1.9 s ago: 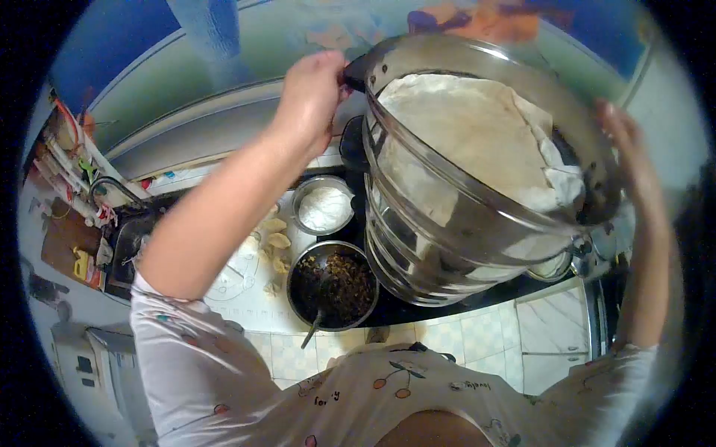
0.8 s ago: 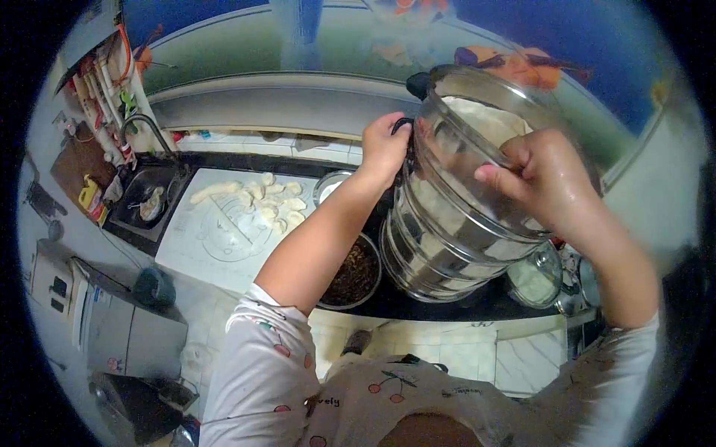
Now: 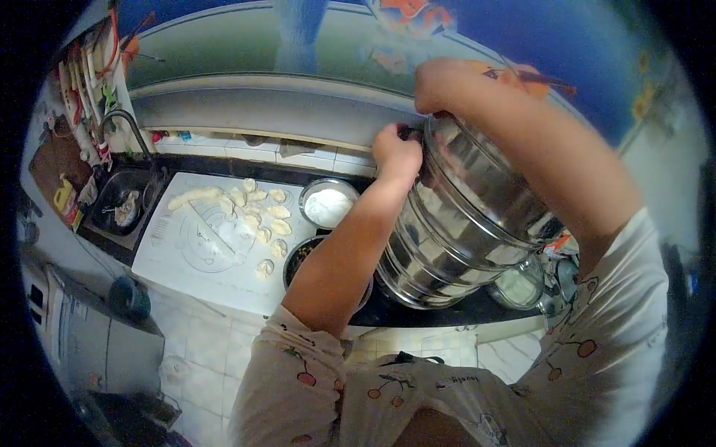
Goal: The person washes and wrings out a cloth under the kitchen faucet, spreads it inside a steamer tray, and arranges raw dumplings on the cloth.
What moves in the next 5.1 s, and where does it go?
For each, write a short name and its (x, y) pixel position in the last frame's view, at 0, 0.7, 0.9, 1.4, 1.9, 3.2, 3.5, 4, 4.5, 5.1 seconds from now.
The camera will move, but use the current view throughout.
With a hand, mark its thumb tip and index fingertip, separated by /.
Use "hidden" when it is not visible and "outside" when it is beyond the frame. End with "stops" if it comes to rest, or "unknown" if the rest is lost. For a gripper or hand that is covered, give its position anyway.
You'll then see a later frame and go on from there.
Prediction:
steel steamer tray: (492, 162) (508, 162) (472, 116) (157, 269) (164, 261) (172, 252) stops
white steamer cloth: hidden hidden (508, 110) (164, 268) (164, 260) (179, 262) (177, 255) stops
raw pleated dumpling: (264, 269) (264, 269) (264, 269) (264, 269) (264, 269) (264, 269) (264, 266) (260, 266) (172, 237) (171, 231)
left hand: (413, 134)/(410, 130) (391, 114)/(403, 127) (245, 98)/(325, 119) (128, 312)/(130, 300) (128, 259)/(135, 254) (182, 248)/(188, 239) (171, 246)/(178, 233) (143, 228)/(145, 220) (140, 231)/(141, 222) (139, 233)/(141, 223)
right hand: (433, 106)/(431, 94) (435, 97)/(438, 80) (343, 182)/(338, 166) (175, 346)/(152, 337) (176, 271)/(177, 266) (185, 240)/(191, 235) (249, 261)/(261, 251) (246, 263)/(257, 254) (164, 239)/(170, 227) (276, 222)/(282, 216)

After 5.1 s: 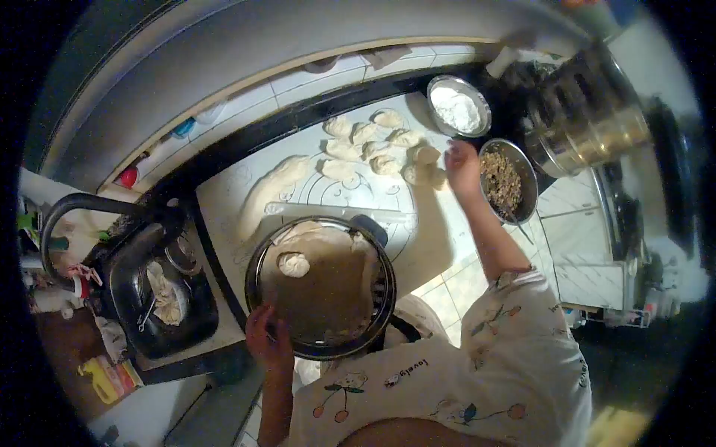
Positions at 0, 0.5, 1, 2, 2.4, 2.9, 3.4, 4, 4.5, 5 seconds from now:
raw pleated dumpling: (293, 265) (293, 265) (293, 265) (293, 265) (293, 269) (287, 315) (293, 301) (385, 182) (381, 178) (350, 211)
raw pleated dumpling: (385, 165) (385, 165) (385, 165) (389, 180) (318, 252) (277, 261) (276, 263) (280, 259) stops
left hand: (279, 321)/(270, 309) (311, 322)/(306, 310) (301, 307)/(297, 295) (294, 299)/(284, 274) (292, 275)/(292, 262) (301, 317)/(286, 304) (307, 306)/(290, 290) (298, 277)/(276, 252) (290, 274)/(276, 250) (290, 276)/(273, 250)
right hand: (445, 154)/(448, 144) (449, 118)/(455, 111) (392, 169)/(394, 157) (380, 196)/(382, 173) (317, 266)/(316, 240) (275, 263)/(278, 245) (293, 278)/(291, 259) (382, 187)/(382, 175) (384, 192)/(384, 177) (342, 227)/(346, 199)

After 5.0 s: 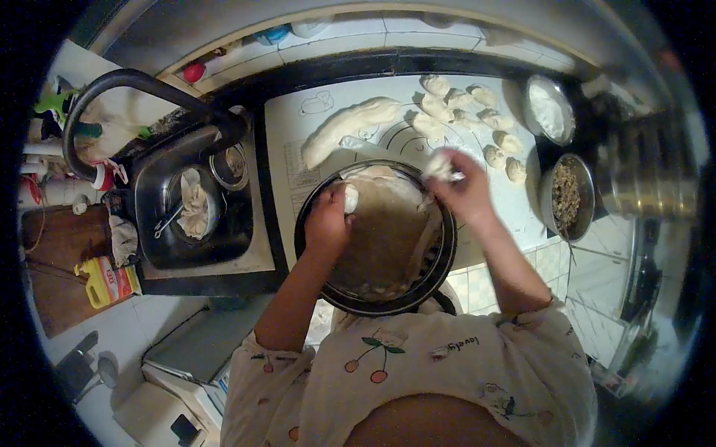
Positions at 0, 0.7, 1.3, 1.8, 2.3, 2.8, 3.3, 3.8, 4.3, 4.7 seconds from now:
raw pleated dumpling: (440, 169) (379, 203) stops
raw pleated dumpling: (494, 158) (494, 158) (494, 158) (493, 159) (465, 158) (397, 216) (400, 205) (404, 204) stops
raw pleated dumpling: (516, 170) (516, 170) (516, 170) (516, 170) (516, 170) (516, 170) (516, 170) (516, 170) (506, 167) (465, 156)
left hand: (349, 216)/(341, 185) (369, 220)/(368, 190) (372, 225)/(374, 194) (367, 245)/(353, 218) (359, 256)/(345, 232) (358, 263)/(346, 236) (354, 265)/(343, 237) (366, 263)/(355, 236) (378, 262)/(370, 237) (377, 264)/(371, 238)
right hand: (429, 183)/(439, 156) (388, 202)/(378, 185) (458, 175)/(459, 160) (487, 167)/(497, 153) (462, 170)/(472, 151) (403, 225)/(394, 208) (402, 203)/(397, 195) (419, 215)/(402, 185) (498, 173)/(509, 158) (466, 166)/(470, 152)

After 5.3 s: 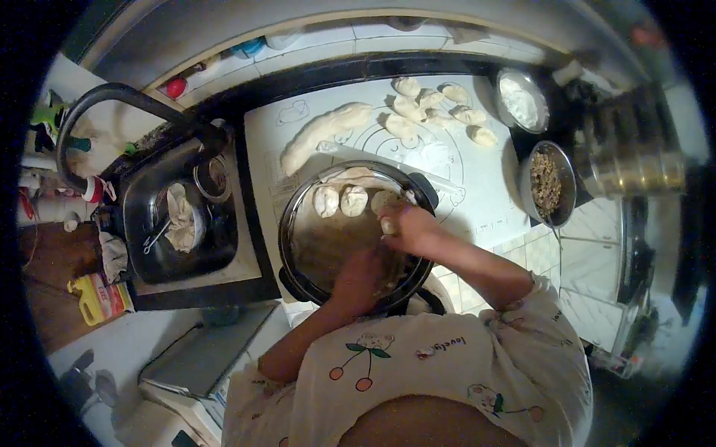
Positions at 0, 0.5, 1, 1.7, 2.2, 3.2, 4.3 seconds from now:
raw crescent dumpling: (441, 118) (441, 118) (441, 118) (441, 118) (430, 140) (310, 239) (310, 236)
left hand: (384, 268)/(386, 251) (421, 260)/(422, 253) (419, 271)/(425, 259) (362, 274)/(365, 259) (352, 275)/(356, 261) (284, 265)/(280, 256) (310, 268)/(296, 247)
right hand: (388, 240)/(384, 216) (399, 239)/(400, 220) (403, 228)/(405, 211) (469, 133)/(475, 119) (434, 149)/(433, 134) (322, 245)/(313, 225) (317, 227)/(312, 235)

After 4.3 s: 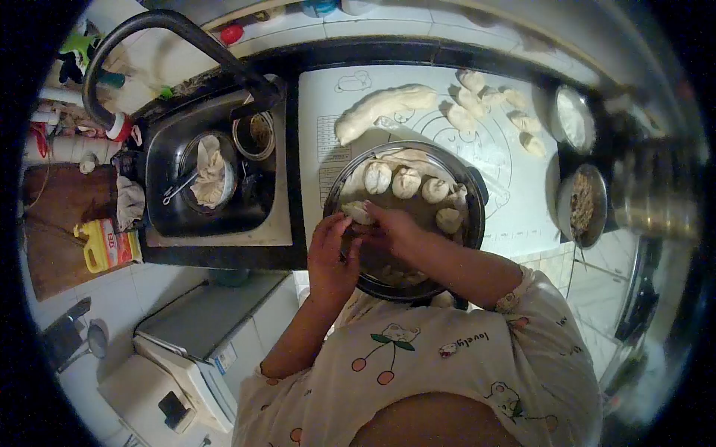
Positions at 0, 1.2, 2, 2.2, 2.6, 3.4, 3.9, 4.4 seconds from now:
raw pleated dumpling: (471, 79) (471, 79) (503, 78) (518, 120) (496, 151) (518, 155) (499, 174) (423, 248)
left hand: (357, 245)/(348, 220) (353, 240)/(346, 221) (362, 250)/(354, 233) (368, 240)/(363, 224) (377, 243)/(375, 225) (367, 246)/(366, 231) (371, 245)/(372, 227) (364, 245)/(365, 230)
right hand: (366, 202)/(358, 211) (365, 206)/(362, 195) (508, 72)/(492, 76) (528, 106)/(506, 108) (491, 167)/(494, 141) (521, 162)/(518, 145) (505, 185)/(493, 159) (428, 260)/(420, 232)

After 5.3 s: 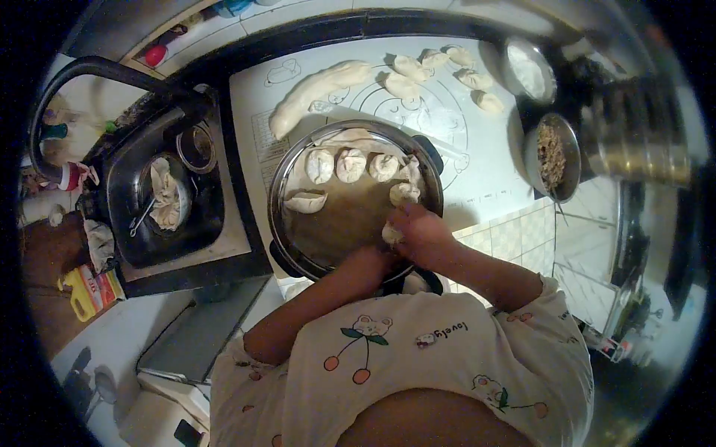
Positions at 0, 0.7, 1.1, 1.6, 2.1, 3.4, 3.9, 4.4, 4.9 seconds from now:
raw crescent dumpling: (487, 102) (487, 102) (487, 102) (487, 102) (487, 102) (467, 97) (461, 109) (327, 224) (322, 224)
left hand: (395, 266)/(397, 264) (407, 241)/(415, 225) (413, 235)/(415, 222) (419, 237)/(420, 220) (420, 229)/(423, 206) (348, 247)/(349, 230) (296, 252)/(291, 236) (333, 247)/(312, 222) (283, 255)/(268, 239)
right hand: (399, 242)/(392, 217) (455, 191)/(456, 179) (427, 199)/(420, 186) (415, 182)/(417, 177) (421, 174)/(419, 170) (467, 111)/(467, 102) (456, 114)/(454, 105) (322, 228)/(323, 211) (323, 223)/(329, 219)

